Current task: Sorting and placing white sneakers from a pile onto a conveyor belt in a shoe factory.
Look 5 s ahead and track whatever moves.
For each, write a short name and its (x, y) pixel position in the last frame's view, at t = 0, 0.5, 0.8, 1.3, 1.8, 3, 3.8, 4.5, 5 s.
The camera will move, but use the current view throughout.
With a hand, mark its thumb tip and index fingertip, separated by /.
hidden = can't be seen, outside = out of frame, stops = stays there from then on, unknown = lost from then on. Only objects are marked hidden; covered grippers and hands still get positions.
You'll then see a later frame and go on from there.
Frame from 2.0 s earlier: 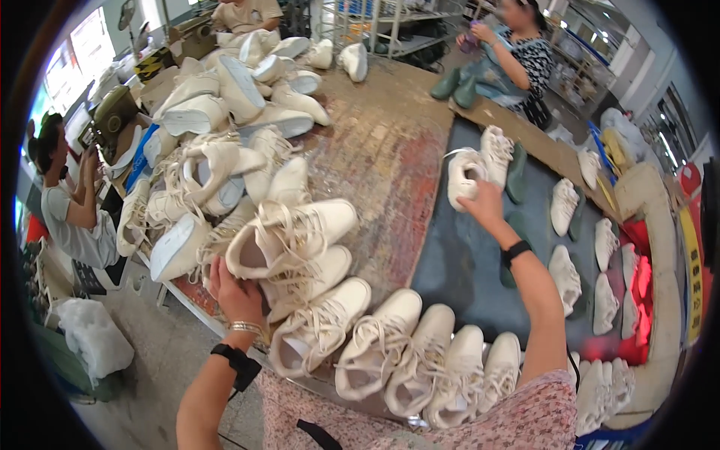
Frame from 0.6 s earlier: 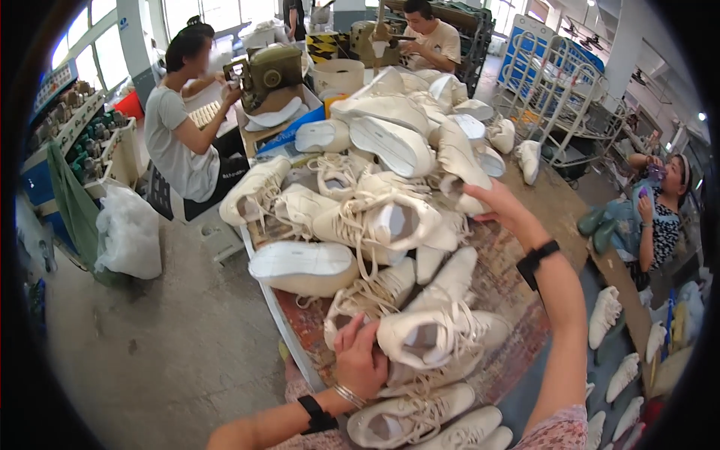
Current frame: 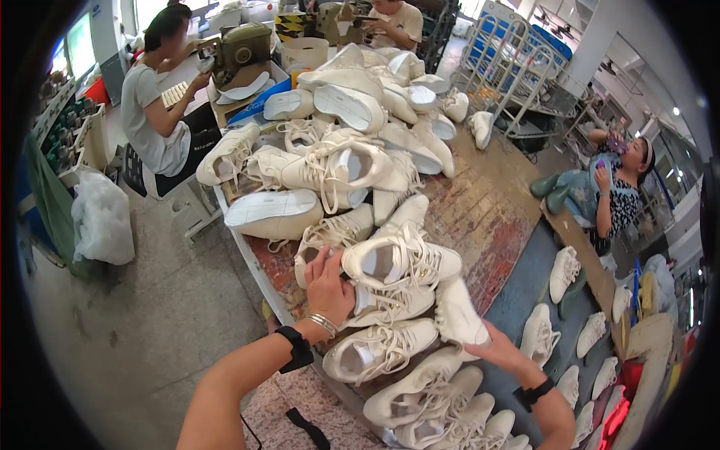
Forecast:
white lace-up sneaker: (341, 82) (341, 82) (340, 75) (335, 79) (352, 74) (482, 278) (480, 291) stops
white lace-up sneaker: (349, 107) (349, 107) (349, 107) (349, 107) (349, 107) (349, 107) (386, 133) (478, 253) (478, 262)
right hand: (471, 343)/(479, 317) (354, 103)/(375, 59) (359, 99)/(372, 73) (359, 116)/(371, 91) (365, 98)/(386, 73) (498, 296)/(500, 293) (403, 138)/(413, 129) (471, 293)/(477, 270) (446, 126)/(444, 97)

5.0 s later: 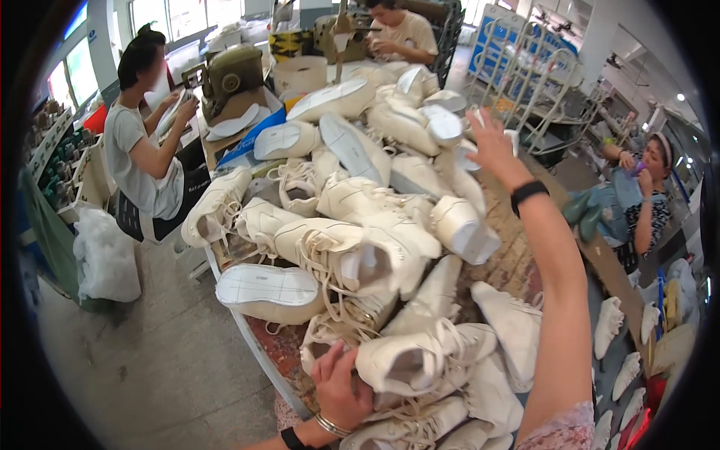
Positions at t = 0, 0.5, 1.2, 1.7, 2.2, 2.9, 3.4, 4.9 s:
white lace-up sneaker: (585, 406) (585, 406) (585, 406) (585, 406) (598, 412) (592, 417) stops
white lace-up sneaker: (441, 121) (518, 144) (558, 364) (556, 366) (556, 366) (603, 346) (572, 299) (533, 318)
left hand: (360, 381)/(353, 352) (355, 378)/(349, 346) (334, 355)/(332, 328) (329, 343)/(321, 317) (328, 347)/(325, 320) (339, 366)/(337, 335) (336, 370)/(335, 340) (346, 357)/(345, 333)
right hand: (471, 157)/(467, 121) (544, 153)/(544, 151) (540, 394)/(532, 393) (546, 395)/(546, 396) (569, 416)/(586, 406) (595, 350)/(604, 354) (567, 302)/(574, 298) (528, 351)/(555, 325)

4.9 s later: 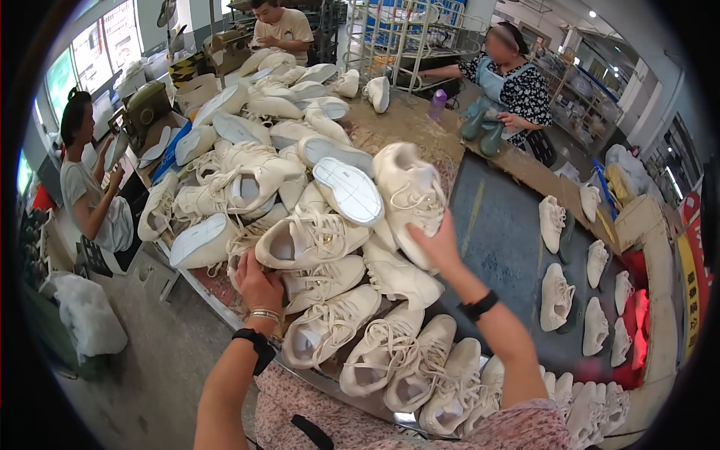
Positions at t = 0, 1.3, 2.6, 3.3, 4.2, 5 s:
white lace-up sneaker: (411, 202) (415, 197) (467, 186) (483, 180) (527, 219) (527, 222)
left hand: (265, 274)/(256, 250) (272, 271)/(260, 249) (253, 281)/(243, 252) (247, 281)/(231, 258) (265, 282)/(248, 262) (266, 275)/(257, 251)
right hand: (410, 227)/(434, 202) (407, 227)/(445, 207) (455, 217)/(484, 198) (473, 204)/(500, 192) (509, 225)/(525, 229) (396, 229)/(401, 219)

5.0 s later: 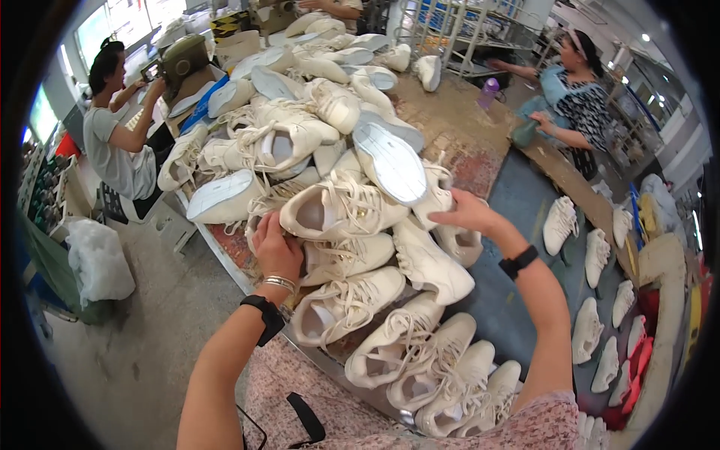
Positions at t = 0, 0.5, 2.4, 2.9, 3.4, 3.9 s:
white lace-up sneaker: (433, 193) (433, 193) (433, 193) (405, 182) (486, 134) (514, 167)
white lace-up sneaker: (389, 161) (538, 251) (559, 296) stops
right hand: (431, 210)/(437, 200) (526, 287)/(543, 272) (430, 213)/(441, 190) (420, 211)/(439, 199) (491, 172)/(494, 174) (519, 183)/(509, 185)

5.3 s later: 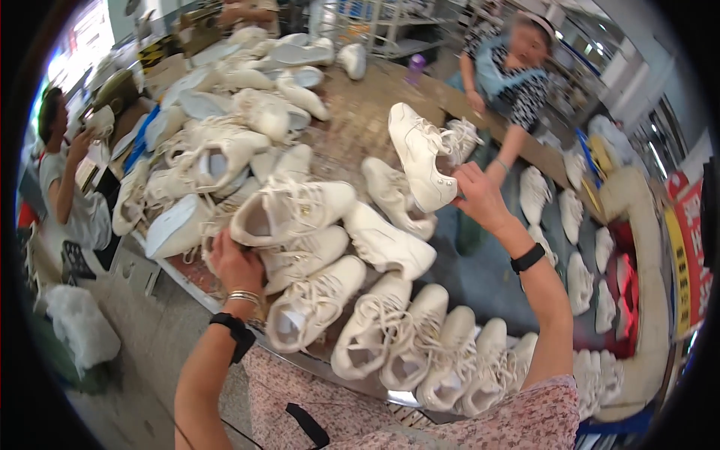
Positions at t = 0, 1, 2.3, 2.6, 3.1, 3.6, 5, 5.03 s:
white lace-up sneaker: (422, 155) (474, 230) stops
white lace-up sneaker: (302, 98) (302, 98) (382, 186) (387, 186) (380, 189) (377, 190) (391, 176) (390, 176)
left hand: (246, 253)/(230, 227) (254, 256)/(239, 230) (248, 245)/(234, 224) (248, 248)/(236, 226) (252, 245)/(237, 224) (244, 248)/(232, 226) (266, 75)/(248, 51) (266, 77)/(250, 52)
right hand: (451, 198)/(454, 180) (359, 139)/(361, 134) (419, 208)/(409, 206) (407, 212)/(418, 202) (401, 213)/(417, 201) (387, 215)/(404, 206) (419, 237)/(426, 223) (417, 235)/(424, 222)

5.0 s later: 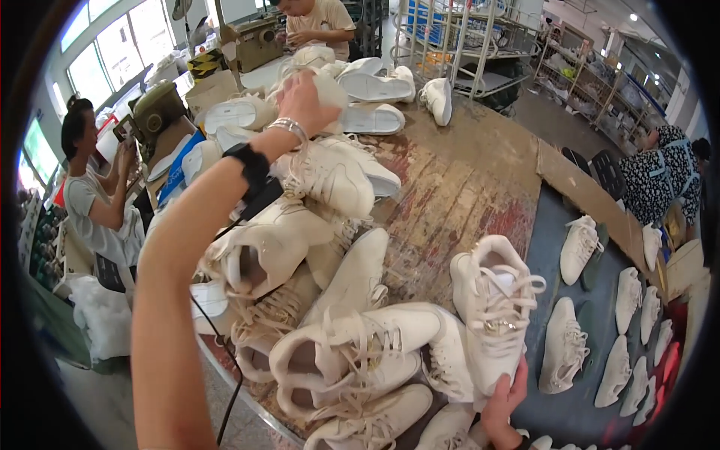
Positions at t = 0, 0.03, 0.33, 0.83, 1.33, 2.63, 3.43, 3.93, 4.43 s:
white lace-up sneaker: (497, 313) (497, 315) (515, 331) (511, 337) (508, 345) (511, 340) (508, 333) (506, 339) (508, 344)
white lace-up sneaker: (315, 92) (315, 98) (318, 277) (354, 294) (325, 242) (322, 217) (314, 201) (317, 215) (319, 209)
left hand: (334, 116)/(309, 77) (333, 122)/(311, 80) (328, 357)/(358, 291) (340, 331)/(345, 294) (342, 298)/(335, 257) (299, 272)/(290, 219) (281, 243)/(277, 198) (301, 258)/(277, 249) (307, 259)/(275, 248)
right hand: (504, 375)/(515, 352) (503, 373)/(513, 350) (502, 363)/(519, 342) (481, 346)/(502, 329) (489, 339)/(507, 324) (484, 340)/(501, 325) (476, 339)/(498, 323) (477, 344)/(502, 328) (480, 344)/(501, 329)

